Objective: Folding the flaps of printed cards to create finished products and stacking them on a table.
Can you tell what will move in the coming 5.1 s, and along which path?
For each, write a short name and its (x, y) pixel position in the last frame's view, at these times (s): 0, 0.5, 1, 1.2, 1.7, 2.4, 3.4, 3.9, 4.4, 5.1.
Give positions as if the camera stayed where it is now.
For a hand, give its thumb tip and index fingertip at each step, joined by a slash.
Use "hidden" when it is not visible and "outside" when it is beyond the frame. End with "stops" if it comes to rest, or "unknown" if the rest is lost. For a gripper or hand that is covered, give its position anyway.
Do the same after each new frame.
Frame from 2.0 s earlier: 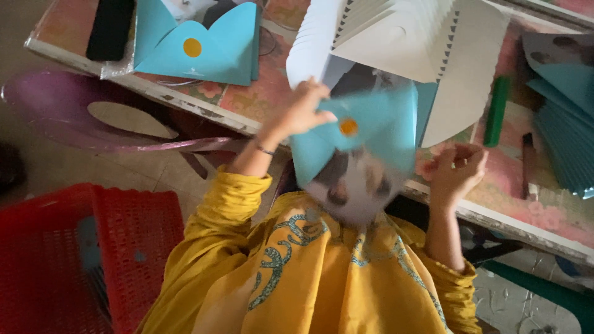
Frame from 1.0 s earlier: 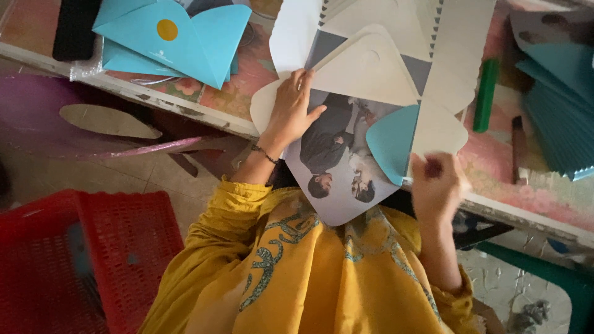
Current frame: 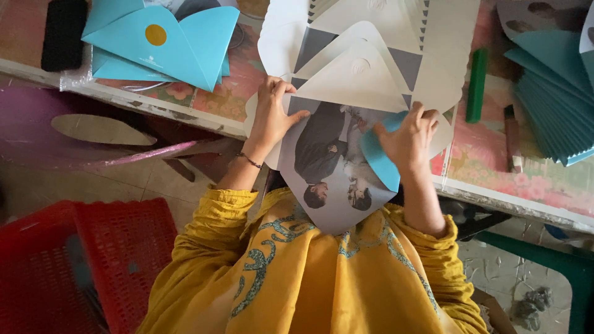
left hand: (308, 116)/(292, 95) (308, 114)/(294, 94) (308, 116)/(293, 97) (307, 115)/(294, 97) (275, 127)/(262, 92) (330, 152)/(316, 117) (327, 154)/(321, 120) (316, 126)/(311, 103) (352, 107)/(355, 92) (350, 149)/(363, 121)
right hand: (374, 120)/(414, 106) (432, 129)/(424, 110) (415, 136)/(413, 110) (414, 135)/(410, 112) (431, 156)/(456, 132) (361, 160)/(382, 139) (371, 159)/(375, 141) (329, 183)/(328, 139) (327, 183)/(328, 139) (348, 140)/(359, 110)

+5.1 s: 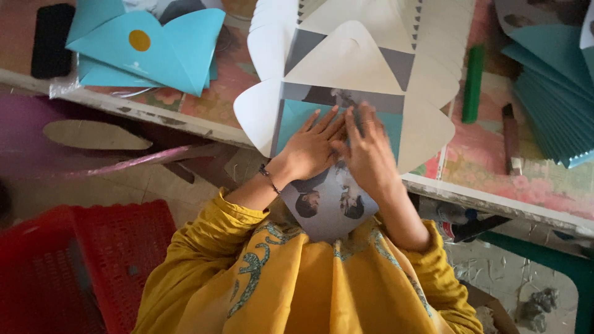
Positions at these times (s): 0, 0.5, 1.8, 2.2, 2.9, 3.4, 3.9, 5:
turquoise photo envelope with gold seal: (338, 148) (335, 157) (144, 33) stops
turquoise photo envelope with gold seal: (342, 91) (342, 91) (330, 152) (329, 156) (334, 157) (333, 159) (328, 163) (334, 149)
left hand: (340, 153)/(353, 124) (328, 145)/(320, 107) (296, 114)/(283, 86) (291, 115)/(276, 100) (291, 115)/(279, 104) (281, 130)/(275, 106) (259, 141)/(251, 82) (316, 150)/(302, 112)
right hand: (337, 144)/(349, 113) (381, 140)/(400, 118) (418, 139)/(449, 121) (389, 123)/(400, 111) (389, 124)/(397, 113) (392, 135)/(397, 118) (412, 156)/(433, 149) (347, 155)/(362, 130)

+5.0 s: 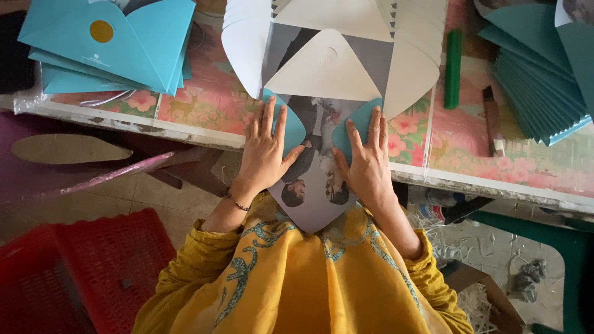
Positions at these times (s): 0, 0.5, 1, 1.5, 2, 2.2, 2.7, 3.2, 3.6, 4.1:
turquoise photo envelope with gold seal: (320, 144) (320, 143) (320, 143) (318, 144) (319, 147) (319, 147) (318, 146) (319, 144) (120, 28) (105, 29)
turquoise photo envelope with gold seal: (357, 48) (357, 48) (357, 48) (357, 48) (357, 48) (357, 48) (357, 48) (357, 48) (317, 85) (310, 129)
left hand: (303, 145)/(285, 107) (302, 145)/(287, 108) (304, 144)/(285, 106) (291, 91)/(284, 67) (332, 148)/(347, 112) (327, 141)/(344, 117) (304, 128)/(287, 85) (296, 110)/(290, 89) (126, 38)/(92, 50) (284, 86)/(272, 60)
right hand: (335, 149)/(348, 122) (335, 148)/(348, 121) (309, 167)/(315, 124) (302, 173)/(301, 133) (305, 177)/(314, 143) (313, 175)/(322, 147) (331, 127)/(360, 93) (399, 126)/(410, 119) (400, 103)/(401, 120) (406, 141)/(408, 159)

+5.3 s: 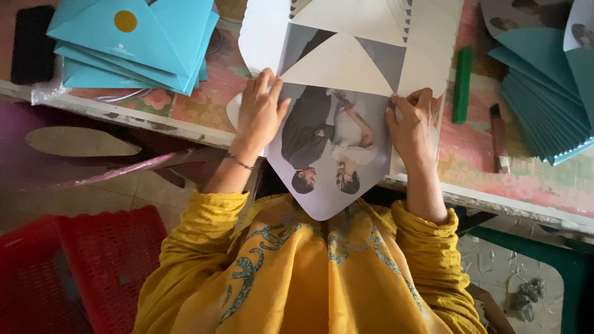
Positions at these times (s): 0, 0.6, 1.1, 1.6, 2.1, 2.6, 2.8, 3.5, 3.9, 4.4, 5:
turquoise photo envelope with gold seal: (332, 135) (333, 138) (331, 138) (332, 138) (332, 138) (335, 138) (333, 139) (329, 137) (332, 137) (331, 136) (319, 119)
left hand: (288, 100)/(281, 82) (298, 130)/(290, 92) (312, 138)/(303, 104) (312, 139)/(304, 104) (312, 140)/(304, 104) (305, 136)/(304, 108) (304, 136)/(304, 106) (318, 76)/(314, 55) (347, 137)/(358, 105) (336, 127)/(330, 89) (288, 90)/(284, 71)
right hand: (391, 111)/(396, 98) (381, 133)/(396, 112) (350, 140)/(363, 123) (348, 146)/(367, 117) (348, 140)/(368, 118) (356, 140)/(366, 121) (319, 154)/(333, 119) (308, 164)/(315, 123) (310, 167)/(323, 136) (327, 123)/(351, 94) (407, 118)/(411, 112)

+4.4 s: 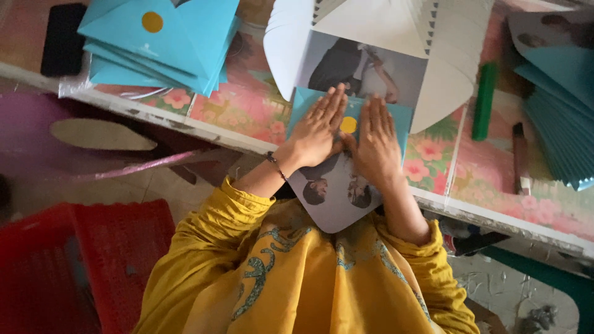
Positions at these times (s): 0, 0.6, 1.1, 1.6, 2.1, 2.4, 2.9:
turquoise photo envelope with gold seal: (345, 144) (333, 126) (158, 31) (153, 27) stops
photo envelope card with white flaps: (364, 72) (364, 72) (357, 91) (350, 143) stops
left hand: (351, 135)/(347, 96) (305, 94)/(302, 75) (174, 24)/(109, 27) (322, 97)/(308, 65) (308, 94)/(294, 85) (299, 96)/(292, 89) (280, 113)/(266, 68)
right hand: (342, 130)/(368, 103) (425, 130)/(429, 124) (440, 120)/(442, 135) (440, 144)/(442, 150) (404, 116)/(416, 102) (404, 117)/(412, 105) (419, 139)/(454, 103)

